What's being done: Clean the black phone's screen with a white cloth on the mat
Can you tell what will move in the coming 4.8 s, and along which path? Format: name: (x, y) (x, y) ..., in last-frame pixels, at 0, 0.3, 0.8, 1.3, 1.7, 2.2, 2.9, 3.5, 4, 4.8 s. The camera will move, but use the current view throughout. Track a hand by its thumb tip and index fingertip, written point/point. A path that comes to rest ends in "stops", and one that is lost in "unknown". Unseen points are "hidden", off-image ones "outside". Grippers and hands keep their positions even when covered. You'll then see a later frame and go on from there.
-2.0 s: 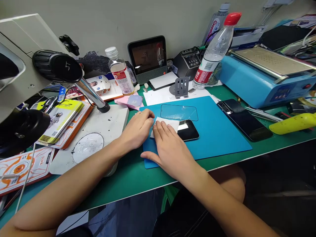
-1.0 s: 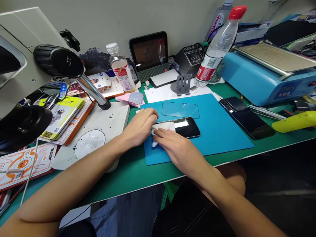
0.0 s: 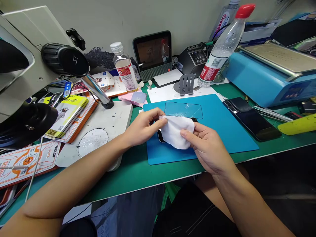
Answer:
white cloth: (177, 131) (177, 138) (179, 142) (192, 139) (188, 131) (168, 127) (161, 123) (190, 116) (163, 120) (175, 118)
left hand: (167, 120)/(163, 123) (167, 125)/(171, 128) (175, 137)/(170, 141) (173, 136)/(169, 139) (161, 116)/(166, 119) (157, 113)/(162, 116) (157, 112)/(161, 115) (169, 130)/(166, 119) (157, 115)/(161, 112) (159, 116)/(163, 114)
right hand: (178, 129)/(175, 121) (185, 134)/(182, 132) (179, 140)/(177, 136) (195, 134)/(196, 133) (186, 147)/(182, 142) (161, 152)/(163, 136) (143, 152)/(154, 129) (180, 136)/(187, 116) (152, 157)/(159, 125) (161, 156)/(169, 123)

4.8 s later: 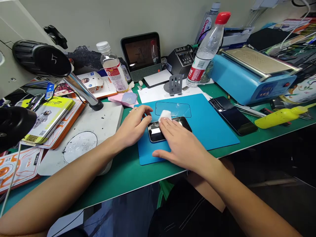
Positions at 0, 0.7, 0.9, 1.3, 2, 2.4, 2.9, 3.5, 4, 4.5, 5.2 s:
white cloth: (165, 117) (183, 127) (195, 125) (205, 135) stops
clear glass screen protector: (173, 109) (173, 109) (173, 109) (173, 107) (169, 102) (173, 90) (178, 99) (179, 99) (175, 100) (175, 106) (175, 124)
left hand: (150, 115)/(153, 113) (150, 121)/(154, 121) (150, 123)/(153, 123) (157, 126)/(155, 125) (152, 113)/(148, 112) (182, 120)/(167, 101) (183, 130)/(165, 107) (183, 130)/(172, 104) (174, 122)/(167, 104) (167, 127)/(161, 104) (168, 142)/(166, 119)
right hand: (153, 155)/(160, 122) (192, 133)/(186, 131) (203, 131)/(197, 128) (172, 111)/(171, 101) (170, 111)/(160, 97) (180, 107)/(173, 73) (186, 101)/(181, 76) (192, 94)/(190, 71) (188, 97)/(188, 74) (195, 108)/(191, 88) (193, 130)/(182, 112)

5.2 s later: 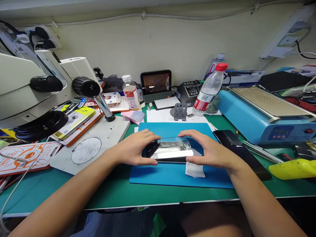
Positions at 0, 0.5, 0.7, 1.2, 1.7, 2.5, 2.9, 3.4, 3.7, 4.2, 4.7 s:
clear glass screen protector: (171, 147) (172, 148) (171, 146) (171, 147) (169, 148) (168, 150) stops
right hand: (185, 158)/(179, 137) (184, 158)/(180, 139) (185, 155)/(179, 136) (185, 157)/(179, 137) (183, 157)/(178, 138) (183, 161)/(178, 141) (182, 161)/(177, 142) (182, 162)/(177, 140) (183, 163)/(176, 141) stops

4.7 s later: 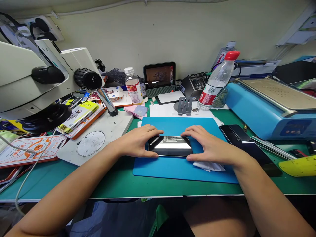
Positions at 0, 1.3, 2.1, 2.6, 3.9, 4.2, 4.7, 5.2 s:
left hand: (158, 156)/(164, 134) (157, 154)/(164, 134) (157, 155)/(163, 135) (157, 155)/(163, 135) (157, 155)/(163, 136) (156, 157)/(160, 131) (151, 156)/(153, 138) (151, 157)/(152, 138)
right hand: (186, 159)/(180, 136) (188, 159)/(180, 136) (188, 158)/(181, 137) (188, 159)/(180, 137) (187, 160)/(180, 135) (186, 156)/(180, 133) (188, 160)/(180, 135) (193, 146)/(180, 136)

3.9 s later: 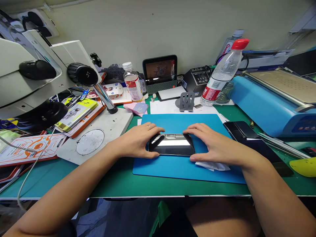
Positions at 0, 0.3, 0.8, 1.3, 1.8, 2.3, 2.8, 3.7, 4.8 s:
left hand: (158, 153)/(164, 134) (156, 156)/(161, 129) (151, 154)/(153, 136) (152, 156)/(153, 136) (153, 158)/(153, 136) stops
right hand: (190, 159)/(182, 133) (189, 155)/(182, 131) (190, 159)/(182, 133) (196, 144)/(181, 134) (208, 139)/(183, 136) (210, 143)/(183, 141) (208, 143)/(182, 141) (203, 143)/(182, 140) (201, 141)/(183, 140)

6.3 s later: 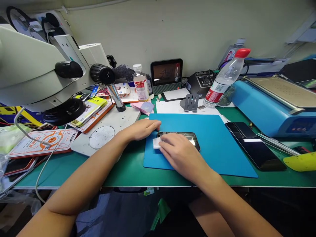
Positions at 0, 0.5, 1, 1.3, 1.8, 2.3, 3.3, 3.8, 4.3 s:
white cloth: (158, 143) (163, 137) (168, 132) (165, 136) (180, 145) (166, 145) (189, 137) (199, 140) (183, 143)
left hand: (162, 122)/(158, 132) (162, 123)/(157, 133) (161, 122)/(156, 132) (161, 123)/(157, 132) (162, 123)/(155, 132) (162, 123)/(157, 133) (163, 126)/(159, 135) (171, 154)/(159, 136) (172, 150)/(159, 136)
right hand: (162, 147)/(158, 146) (141, 165)/(152, 140) (176, 141)/(161, 136) (171, 149)/(156, 140) (188, 157)/(172, 150) (170, 161)/(156, 151) (162, 158)/(176, 136) (172, 163)/(185, 140) (159, 168)/(171, 145)

